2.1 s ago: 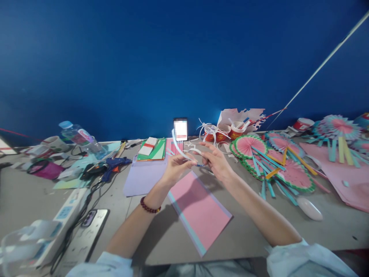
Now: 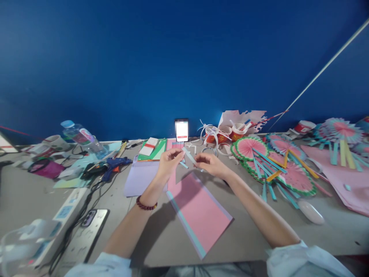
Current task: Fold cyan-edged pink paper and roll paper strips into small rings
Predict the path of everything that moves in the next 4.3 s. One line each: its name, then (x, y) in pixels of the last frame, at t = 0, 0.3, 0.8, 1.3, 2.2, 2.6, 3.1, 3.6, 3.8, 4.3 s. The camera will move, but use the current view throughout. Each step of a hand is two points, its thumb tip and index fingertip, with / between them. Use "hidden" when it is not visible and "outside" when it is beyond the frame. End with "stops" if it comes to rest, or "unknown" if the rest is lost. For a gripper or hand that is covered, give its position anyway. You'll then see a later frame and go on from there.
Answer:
cyan paper strip: (190, 157) (193, 158) (193, 156) (194, 156) (195, 158) (190, 149) (172, 136) (166, 138) (167, 139) (182, 154)
white tape backing strip: hidden hidden hidden hidden hidden (204, 146) (217, 133) (210, 132) (207, 132) (204, 134)
left hand: (187, 153)/(185, 155) (192, 158)/(192, 160) (191, 158)/(191, 158) (193, 159)/(193, 161) (193, 159)/(194, 162) (184, 151)/(183, 154) (160, 141)/(158, 143) (157, 140)/(156, 142) (160, 140)/(158, 143) (177, 152)/(177, 154)
right hand: (195, 164)/(195, 165) (193, 159)/(195, 161) (194, 159)/(195, 161) (197, 157)/(193, 158) (199, 155)/(198, 157) (211, 144)/(211, 146) (234, 138)/(237, 136) unknown

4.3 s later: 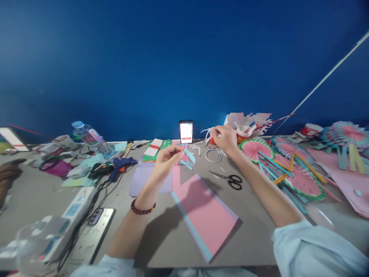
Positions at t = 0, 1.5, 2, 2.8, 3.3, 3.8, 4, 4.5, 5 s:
pink paper sheet with cyan edge: (205, 215) (208, 218) (219, 212) (223, 202) stops
cyan paper strip: (190, 155) (232, 193) (226, 189) (212, 188) (211, 188) (211, 188) (211, 188) (211, 188) (209, 185)
white tape backing strip: (209, 135) (225, 145) (225, 145) hidden hidden hidden hidden hidden hidden
left hand: (184, 153)/(185, 155) (198, 192)/(204, 188) (204, 212)/(205, 195) (209, 216)/(207, 202) stops
right hand: (212, 131)/(211, 135) (218, 180)/(218, 186) (211, 178)/(210, 184) (198, 191)/(201, 192) (199, 189)/(201, 191) (200, 189)/(201, 191) (200, 189)/(201, 191) (199, 189)/(202, 191) (200, 191)/(205, 190)

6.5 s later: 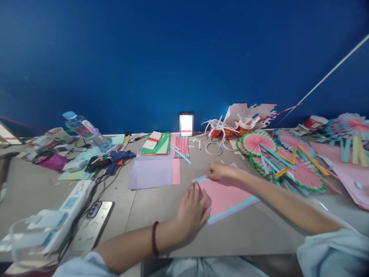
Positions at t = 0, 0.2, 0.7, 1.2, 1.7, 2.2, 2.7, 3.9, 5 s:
pink paper sheet with cyan edge: (224, 195) (224, 195) (224, 195) (224, 195) (224, 195) (224, 195) (218, 200) (213, 204) (214, 205)
cyan paper strip: (211, 175) (211, 175) (211, 174) (211, 174) (212, 174) (214, 174) (211, 174) (210, 181) (205, 183)
cyan paper strip: (182, 155) (182, 155) (182, 155) (182, 155) (182, 155) (182, 155) (182, 155) (182, 155) (190, 161)
left hand: (208, 208)/(204, 192) (209, 209)/(203, 189) (215, 207)/(205, 182) (213, 204)/(205, 184) (211, 204)/(206, 185) (209, 204)/(204, 186) (204, 201)/(208, 188) unknown
right hand: (208, 177)/(216, 181) (207, 177)/(217, 181) (210, 175)/(220, 179) (213, 174)/(218, 176) (214, 173)/(222, 173) (225, 168)/(229, 173) (220, 188)/(210, 180) (222, 186)/(215, 182) (221, 185)/(215, 185)

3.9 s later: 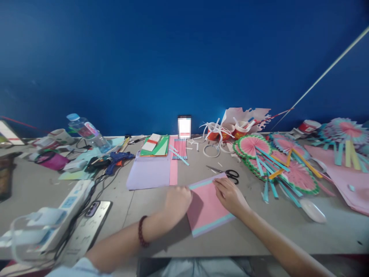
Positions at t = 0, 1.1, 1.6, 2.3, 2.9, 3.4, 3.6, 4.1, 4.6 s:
cyan paper strip: (179, 157) (188, 163) (180, 160) (181, 149) (192, 161) (171, 162) stops
thin white tape roll: (212, 151) (212, 151) (212, 151) (212, 151) (212, 151) (202, 152) (199, 157) (199, 155) (199, 154)
right hand: (218, 188)/(212, 184) (217, 186)/(211, 186) (218, 186)/(211, 186) (219, 172)/(212, 171) (214, 157)/(211, 157) (207, 157)/(206, 156) (202, 161)/(202, 160) stops

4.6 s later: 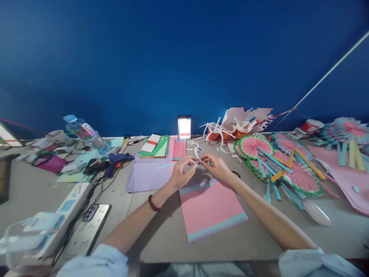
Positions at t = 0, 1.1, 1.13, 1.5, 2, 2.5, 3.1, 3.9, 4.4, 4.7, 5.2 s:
cyan paper strip: (171, 165) (178, 158) (178, 158) (187, 158) (187, 156) (170, 166) stops
thin white tape roll: (199, 155) (204, 161) (204, 161) (200, 167) (204, 169) stops
left hand: (195, 165)/(195, 169) (188, 154)/(187, 157) (188, 154)/(187, 157) (191, 156)/(190, 159) (189, 155)/(189, 158) (196, 161)/(195, 164) stops
right hand: (202, 163)/(201, 162) (204, 157)/(207, 158) (203, 157)/(206, 159) (199, 165)/(202, 168) (204, 168)/(207, 171) (204, 166)/(205, 168) stops

